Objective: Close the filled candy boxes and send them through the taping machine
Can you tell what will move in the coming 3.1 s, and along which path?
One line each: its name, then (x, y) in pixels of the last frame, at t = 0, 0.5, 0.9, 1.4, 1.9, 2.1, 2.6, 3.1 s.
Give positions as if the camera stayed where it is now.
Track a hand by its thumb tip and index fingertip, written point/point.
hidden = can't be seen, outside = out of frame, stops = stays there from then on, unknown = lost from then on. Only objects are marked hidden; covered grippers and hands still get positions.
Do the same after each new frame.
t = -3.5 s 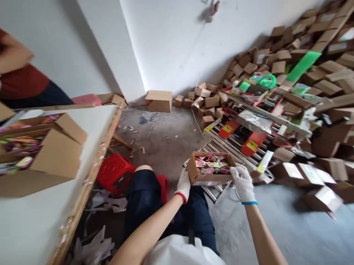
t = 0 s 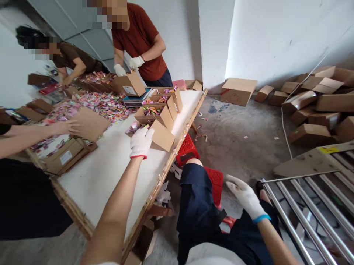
cardboard candy box: hidden (229, 166) (335, 227) (346, 225) (320, 210) (305, 208) (313, 203) (312, 205)
right hand: (228, 182)/(227, 177) (262, 182)/(239, 173) unknown

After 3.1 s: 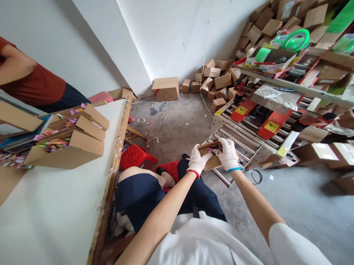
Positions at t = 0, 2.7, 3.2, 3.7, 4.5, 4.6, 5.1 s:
cardboard candy box: (66, 150) (89, 191) (173, 153) (227, 155) (223, 156) (224, 155) (226, 158)
right hand: (219, 151)/(219, 140) (83, 188)/(82, 175) (184, 146)/(185, 133) (242, 161)/(245, 143) (229, 151)/(232, 147) (229, 151)/(231, 147) (228, 152)/(230, 149)

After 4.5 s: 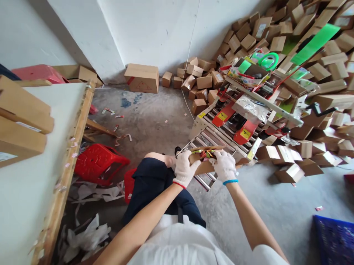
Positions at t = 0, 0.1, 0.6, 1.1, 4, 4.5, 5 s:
cardboard candy box: (18, 144) (18, 144) (18, 144) (18, 144) (4, 207) (136, 162) (200, 159)
left hand: (197, 161)/(190, 151) (196, 161)/(192, 153) (196, 161)/(194, 149) (199, 161)/(204, 152) outside (158, 187)/(152, 191) (228, 174)/(222, 174)

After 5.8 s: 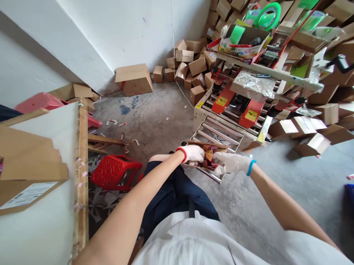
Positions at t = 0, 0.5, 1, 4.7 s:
cardboard candy box: (29, 180) (29, 180) (29, 180) (212, 152)
left hand: (201, 163)/(201, 163) (196, 167)/(198, 155) (196, 150)/(183, 135) (217, 166)/(216, 157)
right hand: (212, 169)/(213, 161) (212, 172)/(213, 160) (215, 156)/(215, 147) (243, 157)/(237, 153)

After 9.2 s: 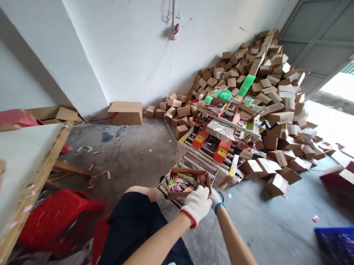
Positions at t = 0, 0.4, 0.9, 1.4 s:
left hand: (209, 202)/(208, 194) (173, 192)/(171, 179) (179, 183)/(179, 182) (178, 182)/(171, 169)
right hand: (203, 185)/(202, 185) (207, 192)/(208, 181) (196, 190)/(194, 190) (185, 182)/(186, 180)

